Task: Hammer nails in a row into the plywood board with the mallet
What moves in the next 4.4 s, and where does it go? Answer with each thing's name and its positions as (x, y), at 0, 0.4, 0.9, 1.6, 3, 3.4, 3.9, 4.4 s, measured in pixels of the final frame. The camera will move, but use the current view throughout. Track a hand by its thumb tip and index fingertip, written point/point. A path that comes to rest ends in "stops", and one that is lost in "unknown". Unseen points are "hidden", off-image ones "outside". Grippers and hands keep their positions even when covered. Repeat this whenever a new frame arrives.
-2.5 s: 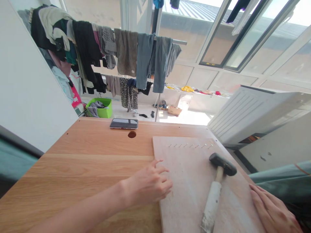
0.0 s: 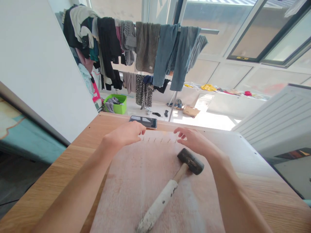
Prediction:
left hand: (138, 138)/(142, 137) (134, 137)/(137, 140) (138, 135)/(141, 139) (141, 137)/(144, 141) (153, 137)/(155, 140) (155, 140)/(157, 143) (153, 149)/(153, 152) (152, 135)/(153, 136)
right hand: (180, 139)/(175, 135) (187, 139)/(178, 134) (183, 138)/(174, 133) (179, 140)/(169, 134) (168, 139)/(158, 134) (166, 139)/(158, 134) (158, 149)/(158, 148) (159, 148)/(156, 142)

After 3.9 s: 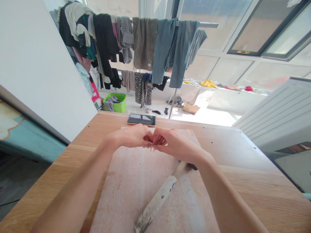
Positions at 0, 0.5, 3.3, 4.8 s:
rubber mallet with white handle: (171, 181) (171, 181) (176, 186) (200, 189)
left hand: (152, 146)/(152, 149) (150, 133)/(151, 133) (127, 186)/(130, 176) (138, 187)/(143, 172)
right hand: (156, 146)/(156, 145) (157, 144)/(154, 139) (198, 184)/(193, 171) (193, 164)/(200, 164)

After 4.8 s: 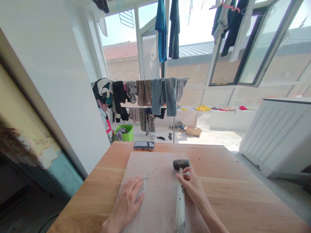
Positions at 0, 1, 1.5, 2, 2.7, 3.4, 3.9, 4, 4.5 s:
rubber mallet with white handle: (181, 188) (185, 180) (188, 175) (189, 174) (188, 174) (186, 175) (191, 176) (191, 176) (193, 179)
left hand: (142, 194)/(145, 183) (159, 184)/(161, 185) (175, 162)/(177, 162) (177, 162)/(179, 162) (177, 161)/(179, 161) (175, 162)/(178, 163) (177, 162)/(178, 161) (177, 161)/(177, 158) (155, 170)/(159, 168)
right hand: (178, 173)/(184, 174) (181, 165)/(182, 168) (186, 160)/(186, 167) (185, 160)/(185, 163) (185, 158)/(184, 161) (182, 159)/(182, 162) (183, 160)/(185, 163) (183, 161)/(185, 164) (184, 164)/(185, 168)

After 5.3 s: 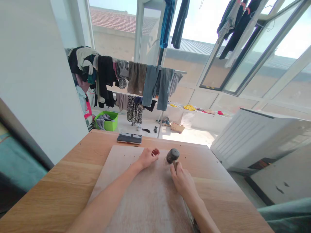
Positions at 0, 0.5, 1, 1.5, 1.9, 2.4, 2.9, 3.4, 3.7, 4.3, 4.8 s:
rubber mallet with white handle: (181, 181) (181, 182) (182, 178) (175, 175) (171, 177) (171, 178) (175, 191) stops
right hand: (174, 168)/(171, 169) (174, 165)/(172, 171) (176, 160)/(175, 169) (168, 158)/(167, 165) (165, 160)/(165, 169) (165, 162)/(165, 171) (172, 179)/(170, 190) (173, 181)/(170, 190) stops

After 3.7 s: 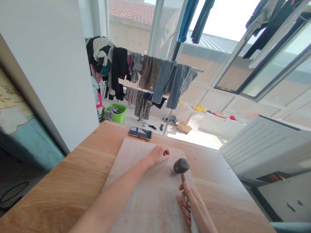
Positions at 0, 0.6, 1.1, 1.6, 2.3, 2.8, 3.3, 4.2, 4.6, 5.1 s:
rubber mallet with white handle: (185, 191) (185, 191) (185, 191) (185, 191) (185, 191) (181, 177) (179, 185) (183, 185) stops
left hand: (168, 157)/(169, 157) (167, 157)/(168, 157) (167, 157)/(169, 157) (167, 157)/(169, 157) (167, 157)/(169, 157) (167, 156)/(169, 157) (168, 157)/(169, 157) (149, 165)/(148, 163) (160, 154)/(161, 154) (160, 155)/(162, 155)
right hand: (184, 181)/(179, 189) (183, 181)/(179, 190) (183, 181)/(179, 190) (183, 181)/(178, 190) (184, 182)/(179, 191) (178, 163)/(175, 171) (177, 176)/(174, 183) (182, 176)/(176, 183) stops

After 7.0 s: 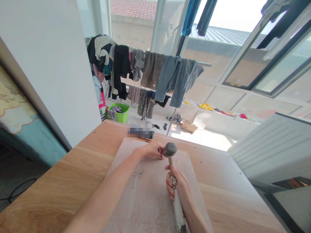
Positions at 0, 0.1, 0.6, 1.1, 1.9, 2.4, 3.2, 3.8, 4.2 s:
rubber mallet with white handle: (173, 179) (173, 179) (173, 182) (173, 183) (174, 181) (168, 178) (166, 180) (169, 178) (169, 178)
left hand: (162, 159)/(162, 157) (161, 158)/(161, 154) (142, 165)/(146, 159) (140, 162)/(146, 161) (156, 154)/(158, 153) (156, 154)/(157, 155) (154, 156)/(158, 153) (146, 177)/(144, 172) (152, 163)/(153, 162)
right hand: (172, 164)/(165, 169) (172, 164)/(165, 169) (171, 165)/(164, 170) (171, 166)/(165, 170) (174, 164)/(166, 166) (168, 161)/(161, 164) (164, 163)/(158, 167) (169, 162)/(162, 165) (169, 162)/(162, 165)

